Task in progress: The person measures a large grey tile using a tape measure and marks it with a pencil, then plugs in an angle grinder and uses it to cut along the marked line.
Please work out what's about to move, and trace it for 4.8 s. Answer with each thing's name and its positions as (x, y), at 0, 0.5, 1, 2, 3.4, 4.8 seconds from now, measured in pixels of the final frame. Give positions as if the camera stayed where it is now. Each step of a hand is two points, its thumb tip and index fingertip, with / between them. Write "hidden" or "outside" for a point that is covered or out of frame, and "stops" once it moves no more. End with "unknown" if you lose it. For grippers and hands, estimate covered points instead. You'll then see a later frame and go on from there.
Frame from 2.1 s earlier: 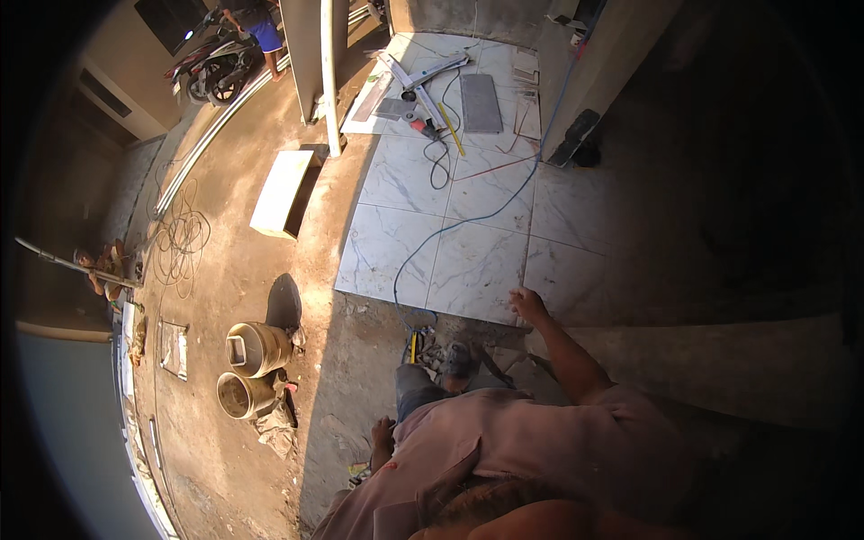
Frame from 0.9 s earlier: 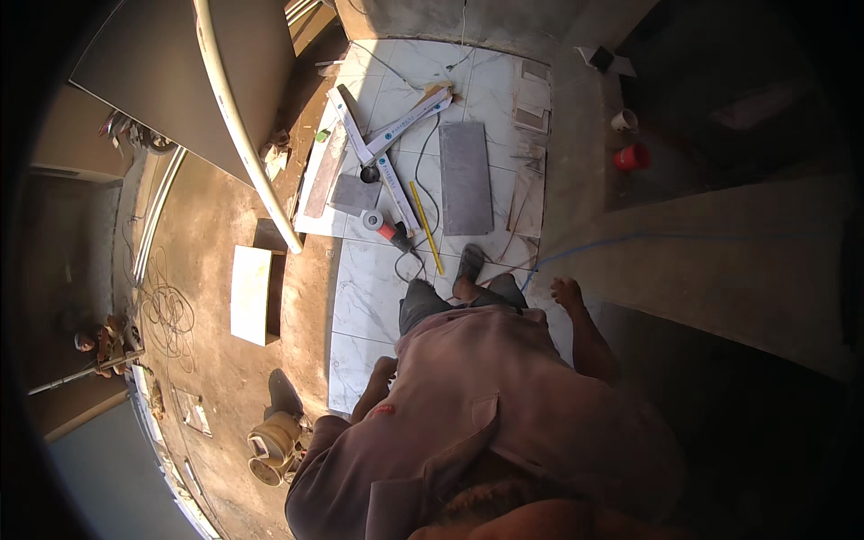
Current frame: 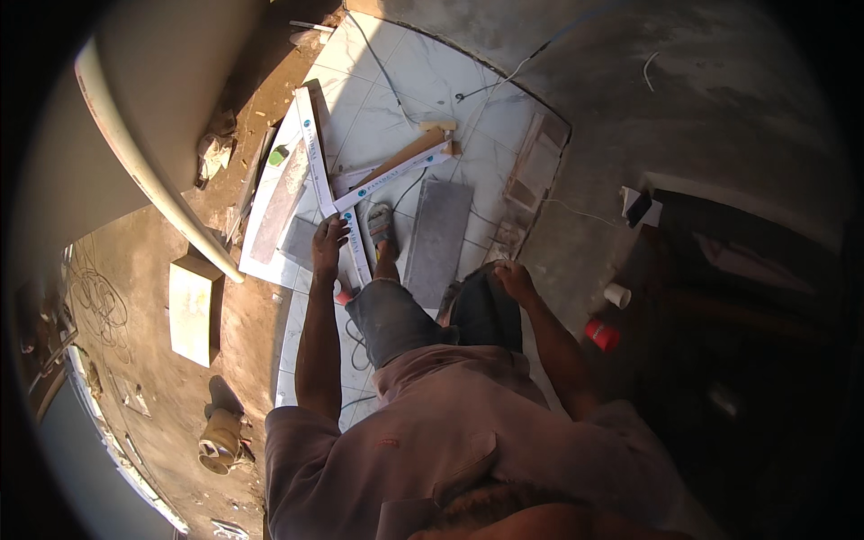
rectangular grey tile: (437, 240) (437, 240) (437, 240) (437, 240) (431, 240) (484, 204)
red plug on black cord: hidden hidden hidden (417, 134) (379, 190) (377, 203)
left hand: (336, 225)/(342, 222) (355, 270)/(357, 274) (420, 203)/(420, 206) (421, 134)/(415, 136) (382, 189)/(383, 193) (384, 198)/(382, 197)
right hand: (497, 270)/(495, 265) (450, 180)/(450, 178) (426, 146)/(424, 135) (423, 129)/(424, 118) (446, 193)/(444, 183) (542, 218)/(536, 210)

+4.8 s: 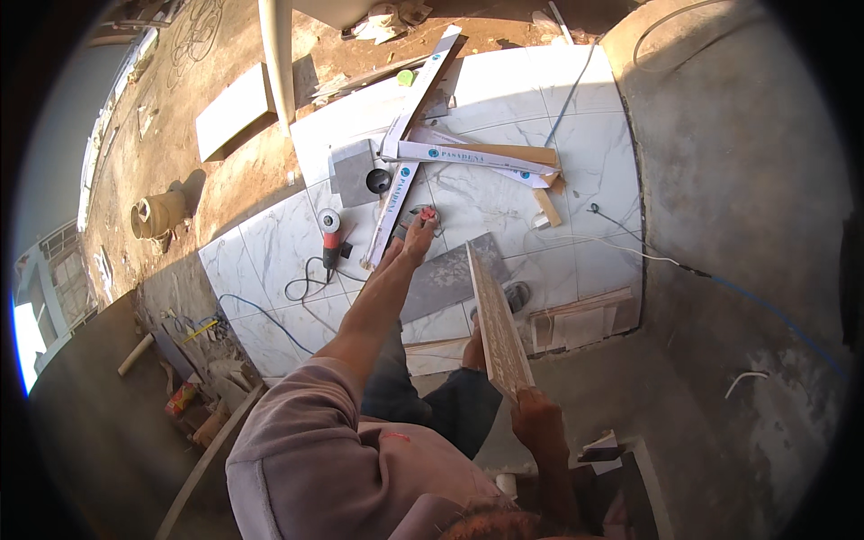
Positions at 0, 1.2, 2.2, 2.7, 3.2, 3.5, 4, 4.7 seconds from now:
rectangular grey tile: (498, 324) (555, 402) (418, 195) (383, 202) (227, 347) (179, 390) (149, 345) (120, 309)
red plug on black cord: (427, 215) (316, 293) (336, 226) (265, 331) (211, 436) (187, 473) (192, 494) (150, 495)
left hand: (436, 218)/(437, 215) (321, 292)/(322, 283) (338, 237)/(336, 230) (264, 330)/(273, 327) (206, 434)/(209, 427) (185, 473)/(186, 467) (190, 494)/(192, 489) (148, 494)/(153, 494)
right hand: (516, 406)/(520, 394) (629, 442)/(647, 429) (541, 173)/(549, 154) (479, 162)/(488, 141) (251, 289)/(252, 264) (163, 349)/(162, 332) (133, 322)/(134, 309) (110, 291)/(110, 284)

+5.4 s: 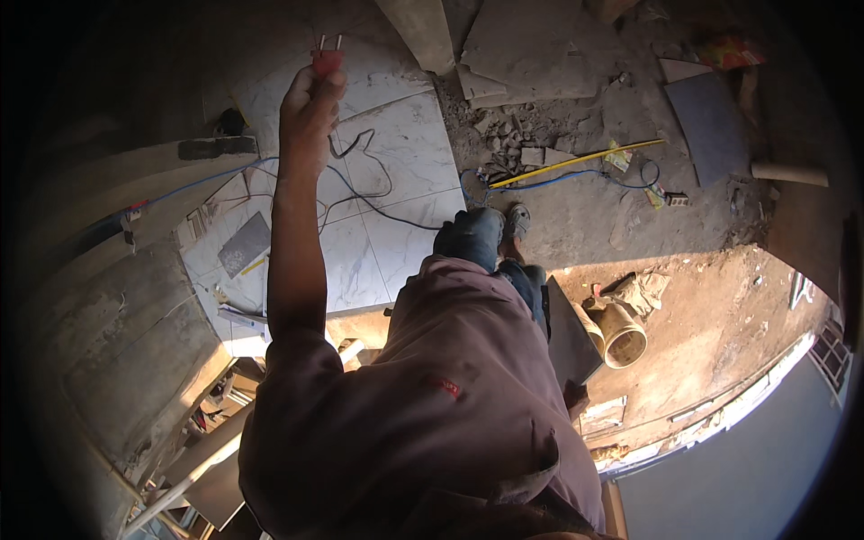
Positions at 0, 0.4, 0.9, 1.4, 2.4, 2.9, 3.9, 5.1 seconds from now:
rectangular grey tile: (570, 337) (579, 265) (515, 238) (355, 224) (385, 264) (370, 296) (489, 353) (628, 276)
red and black angle grinder: (291, 283) (291, 283) (291, 283) (291, 283) (308, 282) (285, 288) (228, 196) (639, 32)
red plug on black cord: (327, 62) (353, 314) (280, 349) (290, 332) hidden hidden hidden hidden
left hand: (343, 77)/(345, 72) (358, 309)/(363, 309) (279, 340)/(286, 336) (287, 325)/(294, 321) (307, 272)/(319, 282) (287, 284)/(291, 282) (218, 207)/(235, 197) (645, 35)/(630, 31)
right hand: (571, 382)/(573, 383) (607, 299)/(615, 302) (542, 226)/(546, 207) (373, 222)/(376, 202) (341, 292)/(354, 283) (343, 353)/(355, 348) (505, 381)/(506, 383) (627, 307)/(629, 307)

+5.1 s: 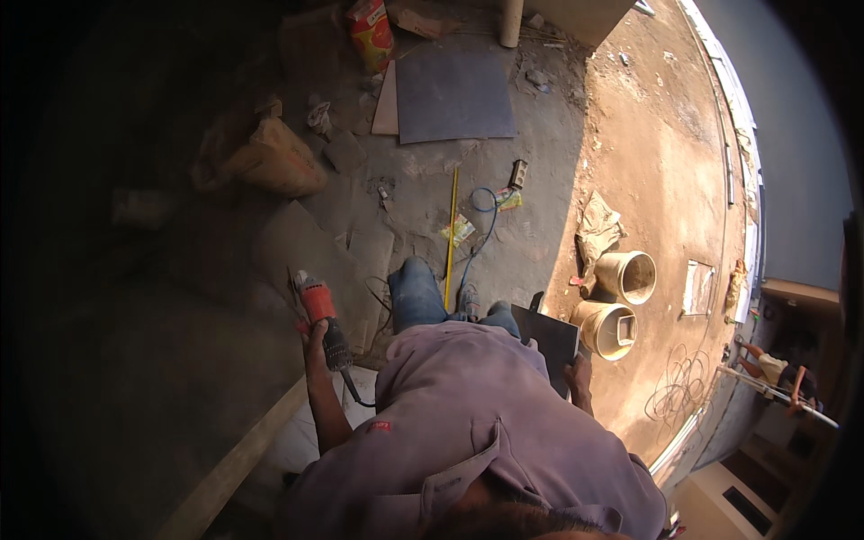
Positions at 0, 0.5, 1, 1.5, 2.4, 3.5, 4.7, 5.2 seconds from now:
rectangular grey tile: (547, 344) (548, 200) (516, 137) (512, 146) (538, 212) hidden (492, 92) (517, 99)
red and black angle grinder: (321, 316) (332, 127) (353, 93) (376, 92) (384, 108) (386, 106) (390, 100) (390, 100)
left hand: (324, 322)/(321, 316) (330, 137)/(325, 135) (357, 99)/(341, 96) (380, 101)/(369, 96) (389, 116)/(375, 111) (389, 114)/(374, 105) (485, 118)/(483, 120) (478, 111)/(474, 117)
right hand: (569, 362)/(572, 355) (586, 221)/(588, 216) (548, 151)/(550, 150) (544, 150)/(546, 149) (596, 205)/(612, 219) unknown

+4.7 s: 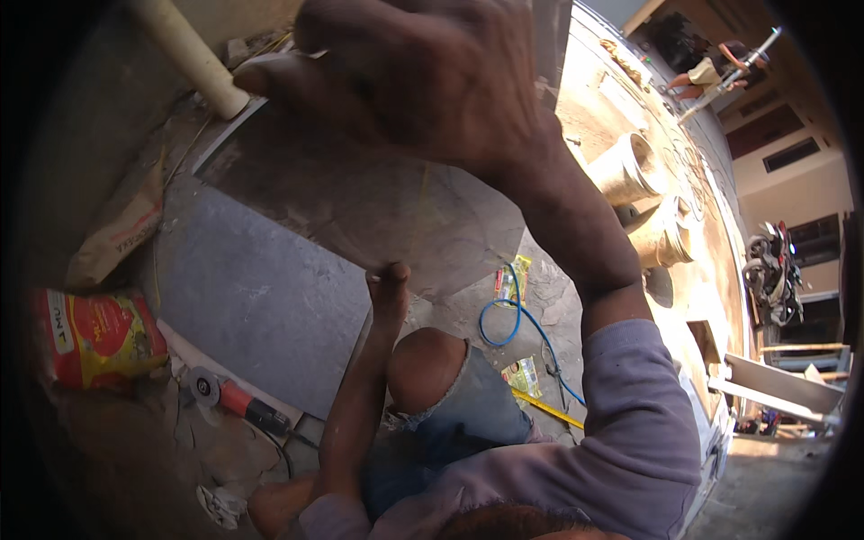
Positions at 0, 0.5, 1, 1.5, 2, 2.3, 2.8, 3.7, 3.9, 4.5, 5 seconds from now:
rectangular grey tile: (385, 196) (388, 148) (264, 243) (275, 326) (278, 332) (286, 332) (275, 323) (269, 319) stops
left hand: (403, 258)/(399, 264) (366, 259)/(370, 276) (223, 278)/(235, 267) (224, 352)/(231, 355) (244, 356)/(239, 359) (238, 350)/(239, 369) (225, 348)/(226, 350) (227, 337)/(227, 343) (227, 340)/(227, 344) (230, 342)/(219, 341) (231, 343)/(220, 341)
right hand: (322, 56)/(382, 21) (516, 250)/(512, 237) (408, 246)/(415, 234) (383, 328)/(378, 308) (379, 337)/(377, 321) (394, 349)/(391, 334) (378, 338)/(378, 333) (372, 329)/(374, 330) stops

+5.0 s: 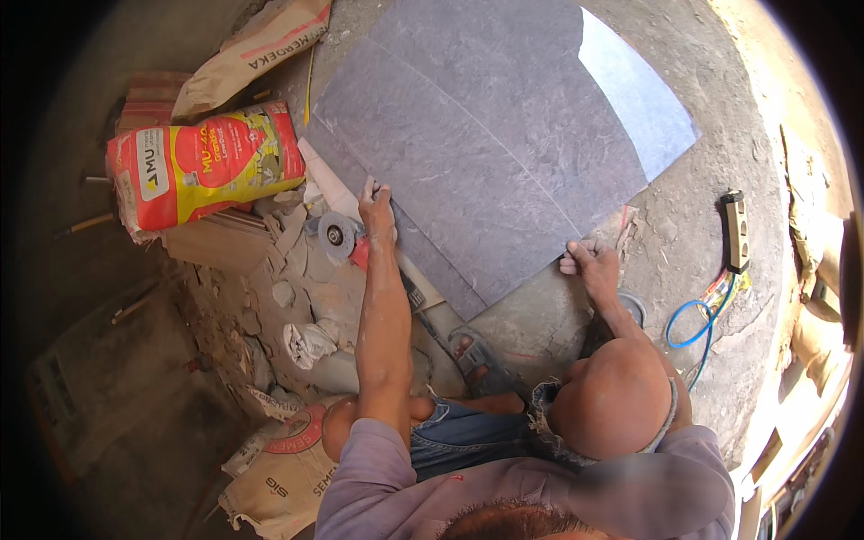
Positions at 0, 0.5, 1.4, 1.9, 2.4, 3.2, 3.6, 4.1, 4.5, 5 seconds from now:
left hand: (387, 186)/(374, 179) (387, 187)/(373, 178) (391, 188)/(375, 178) (382, 150)/(357, 143) (423, 70)/(413, 56) (422, 68)/(418, 54) (423, 67)/(418, 53) (423, 67)/(419, 60) (433, 111)/(413, 95) (445, 252)/(428, 244)

